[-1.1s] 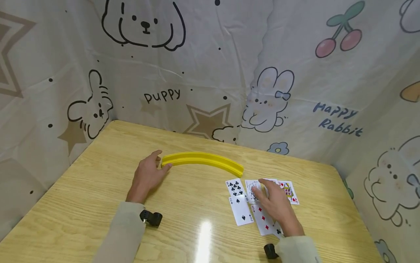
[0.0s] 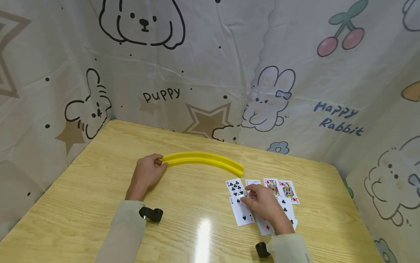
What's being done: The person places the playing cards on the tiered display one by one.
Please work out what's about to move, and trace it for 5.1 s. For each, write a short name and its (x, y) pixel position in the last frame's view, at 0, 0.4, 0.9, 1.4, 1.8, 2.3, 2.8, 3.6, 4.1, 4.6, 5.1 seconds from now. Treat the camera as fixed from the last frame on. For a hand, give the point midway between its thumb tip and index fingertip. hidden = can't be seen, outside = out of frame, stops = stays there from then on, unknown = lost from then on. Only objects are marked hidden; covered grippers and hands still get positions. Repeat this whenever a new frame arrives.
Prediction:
two of spades playing card: (241, 210) (241, 210) (241, 210) (241, 211) (241, 213) (241, 212) (239, 204) (226, 183) (215, 173) (206, 165) (196, 159)
right hand: (242, 192) (240, 196) (239, 198) (240, 199) (240, 199) (242, 195) (243, 191) (231, 174) (220, 166) (211, 159) (202, 153)

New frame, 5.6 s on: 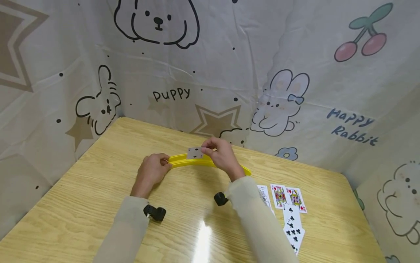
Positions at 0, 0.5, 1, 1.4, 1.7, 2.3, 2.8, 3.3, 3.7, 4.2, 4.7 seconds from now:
two of spades playing card: (195, 153) (187, 150) stops
right hand: (202, 148) (194, 145) (192, 144) (193, 144) (192, 143) (206, 150) (226, 158) (242, 168) (250, 177) (257, 186) (263, 196)

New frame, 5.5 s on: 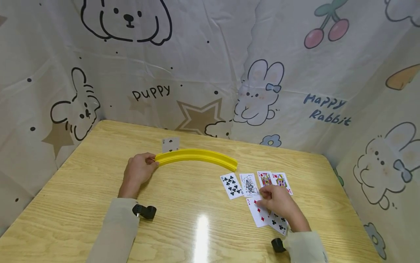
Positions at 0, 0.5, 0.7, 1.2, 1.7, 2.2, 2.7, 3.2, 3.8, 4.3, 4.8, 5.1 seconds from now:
three of diamonds playing card: (259, 211) (258, 212) (258, 212) (258, 212) (259, 213) (258, 213) (252, 206) (247, 198) (239, 187) (228, 178) (217, 172) (210, 169)
right hand: (257, 197) (256, 198) (256, 199) (256, 200) (255, 199) (255, 197) (253, 192) (250, 187) (245, 178) (235, 170) (225, 166) (218, 164)

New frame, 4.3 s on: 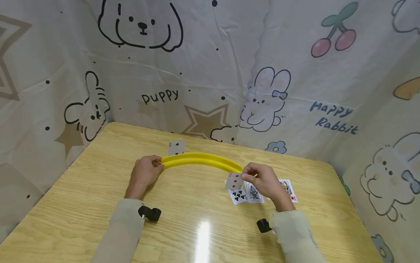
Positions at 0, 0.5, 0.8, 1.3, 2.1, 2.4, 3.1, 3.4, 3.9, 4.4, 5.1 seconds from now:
three of diamonds playing card: (234, 181) (224, 176) (217, 174) (208, 171) (196, 166) (191, 163) (181, 159) (180, 157) stops
right hand: (241, 175) (231, 170) (224, 168) (215, 166) (202, 161) (197, 159) (187, 155) (186, 153) (185, 152) stops

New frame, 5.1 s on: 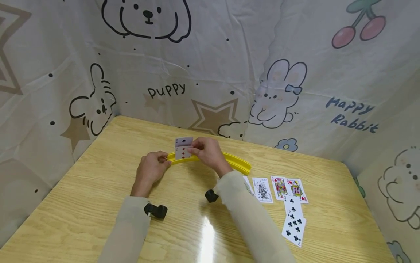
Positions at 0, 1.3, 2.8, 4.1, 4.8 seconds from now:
ten of clubs playing card: (247, 183) (247, 183) (247, 183) (251, 195) (248, 198)
right hand: (190, 149) (218, 161) (243, 175) (240, 179) (240, 182)

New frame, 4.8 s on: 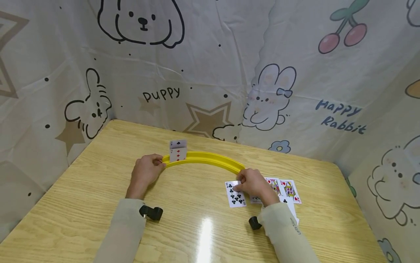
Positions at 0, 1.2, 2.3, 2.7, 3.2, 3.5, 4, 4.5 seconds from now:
ten of clubs playing card: (236, 194) (233, 195) (224, 175) (220, 168) (212, 160) (209, 156) (203, 149) (200, 146)
right hand: (234, 183) (233, 183) (226, 168) (223, 163) (216, 155) (213, 151) (207, 145) (204, 142)

